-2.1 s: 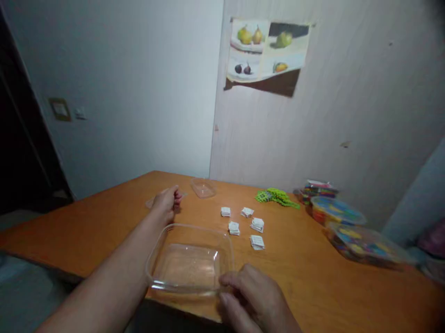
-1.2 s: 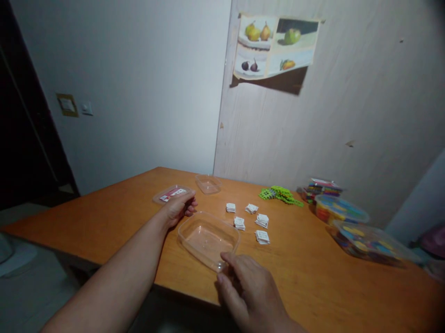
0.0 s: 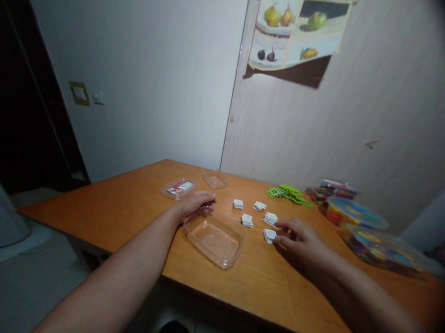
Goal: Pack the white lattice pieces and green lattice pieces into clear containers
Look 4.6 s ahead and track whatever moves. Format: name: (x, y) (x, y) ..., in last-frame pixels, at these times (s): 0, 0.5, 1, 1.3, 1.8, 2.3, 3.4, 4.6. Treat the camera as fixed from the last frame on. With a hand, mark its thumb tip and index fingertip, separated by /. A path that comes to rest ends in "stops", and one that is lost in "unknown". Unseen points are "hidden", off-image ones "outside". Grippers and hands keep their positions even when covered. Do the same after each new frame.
large clear plastic container: (214, 240) (222, 252) (234, 264) (237, 269) (241, 265) (251, 264) (248, 266) (248, 266)
white lattice piece: (270, 234) (270, 234) (270, 234) (270, 234) (271, 231) (281, 223) (231, 248) (230, 251)
white lattice piece: hidden hidden hidden hidden hidden (271, 234) (271, 234) (273, 222)
left hand: (217, 196)/(214, 202) (223, 211)/(221, 209) (229, 218)/(230, 217) (232, 224)/(234, 222) (234, 223)/(233, 222) (240, 223)/(236, 224) (230, 192)/(228, 197) (247, 217)/(238, 219)
right hand: (278, 236)/(274, 227) (273, 241)/(269, 231) (274, 241)/(270, 232) (273, 240)/(270, 232) (273, 238)/(272, 231) (280, 227)/(279, 225) (234, 258)/(237, 253) (273, 227)/(272, 226)

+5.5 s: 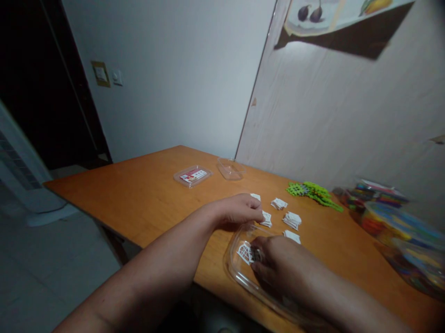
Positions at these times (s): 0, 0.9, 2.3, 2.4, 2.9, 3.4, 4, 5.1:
white lattice piece: (292, 236) (292, 236) (296, 227) (291, 229) (245, 252) (244, 253) (244, 253) hidden
white lattice piece: hidden hidden hidden hidden (291, 235) (291, 235) (290, 236) (243, 253)
left hand: (264, 222)/(258, 222) (262, 228)/(257, 226) (262, 228)/(258, 227) (262, 229)/(258, 227) stops
right hand: (259, 265)/(259, 265) (254, 258)/(257, 260) (298, 236)/(299, 241) (294, 237)/(291, 237) (254, 263)/(258, 260) (297, 235)/(293, 234) (295, 243)/(291, 241) (258, 268)/(263, 284)

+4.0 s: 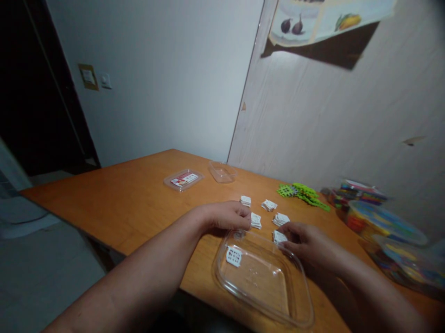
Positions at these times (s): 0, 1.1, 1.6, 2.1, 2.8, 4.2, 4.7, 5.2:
white lattice piece: (280, 237) (233, 256) (235, 253) (235, 253) (235, 253) hidden hidden hidden
white lattice piece: hidden (279, 238) (279, 238) (279, 238) (279, 237) (235, 252) stops
left hand: (250, 232)/(248, 230) (249, 233)/(248, 233) (249, 233)/(247, 232) (251, 224)/(242, 224) (247, 226)/(242, 225) stops
right hand: (284, 244)/(281, 242) (246, 271)/(251, 287) (260, 247)/(260, 263) (293, 229)/(295, 236) (286, 244)/(285, 244) (248, 256)/(244, 255) (289, 231)/(291, 237) (282, 243)/(286, 244)

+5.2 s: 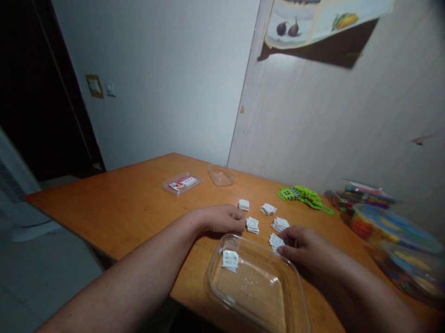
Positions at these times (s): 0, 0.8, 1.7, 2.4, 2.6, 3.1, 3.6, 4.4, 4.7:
right hand: (282, 250)/(285, 251) (283, 253)/(274, 247) (275, 245)/(276, 246) (277, 250)/(279, 246) (278, 249)/(279, 246) (280, 251)/(281, 245) (283, 242)/(284, 243) (283, 248)/(283, 248) (284, 248)/(286, 246)

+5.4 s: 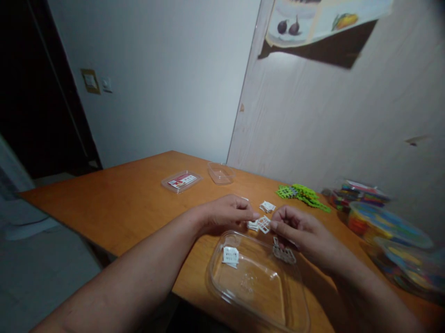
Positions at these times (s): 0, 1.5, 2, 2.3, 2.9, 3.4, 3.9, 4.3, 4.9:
white lattice piece: (263, 224) (230, 255) stops
white lattice piece: (280, 247) (280, 247) (280, 247) (280, 247) (282, 247) (279, 243) (280, 222) (263, 214) (253, 220)
left hand: (260, 221)/(252, 223) (253, 226)/(244, 228) (257, 240)/(245, 232) (257, 238)/(244, 232) (252, 240)/(245, 235) (252, 241)/(245, 235) (258, 227)/(253, 225) (261, 216)/(260, 217) (253, 219)/(250, 212)
right hand: (269, 222)/(276, 229) (241, 266)/(245, 274) (240, 275)/(246, 293) (279, 233)/(278, 240) (285, 257)/(280, 247) (284, 245)/(281, 248) (288, 223)/(287, 233) (270, 219)/(268, 224) (253, 228)/(255, 222)

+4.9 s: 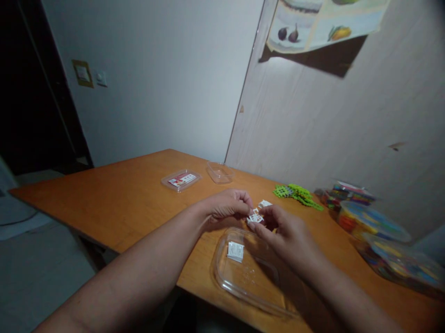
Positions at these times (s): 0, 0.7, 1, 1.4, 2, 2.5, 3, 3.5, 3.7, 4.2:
white lattice piece: (255, 217) (235, 247) stops
white lattice piece: (281, 243) (281, 243) (281, 243) (281, 243) (281, 243) (281, 243) (278, 219) (260, 215) (258, 216) (256, 231)
left hand: (255, 216)/(252, 209) (253, 198)/(247, 200) (254, 201)/(247, 203) (253, 203)/(247, 205) (255, 208)/(247, 208) (255, 208)/(247, 208) (264, 207)/(256, 220) (262, 216)/(253, 222) (258, 218)/(253, 219) (259, 214)/(251, 217)
right hand: (255, 225)/(257, 219) (248, 259)/(254, 262) (247, 258)/(249, 259) (277, 232)/(273, 229) (286, 252)/(292, 252) (292, 248)/(295, 253) (282, 220)/(282, 226) (264, 224)/(263, 228) (262, 223)/(261, 225) (260, 238)/(256, 236)

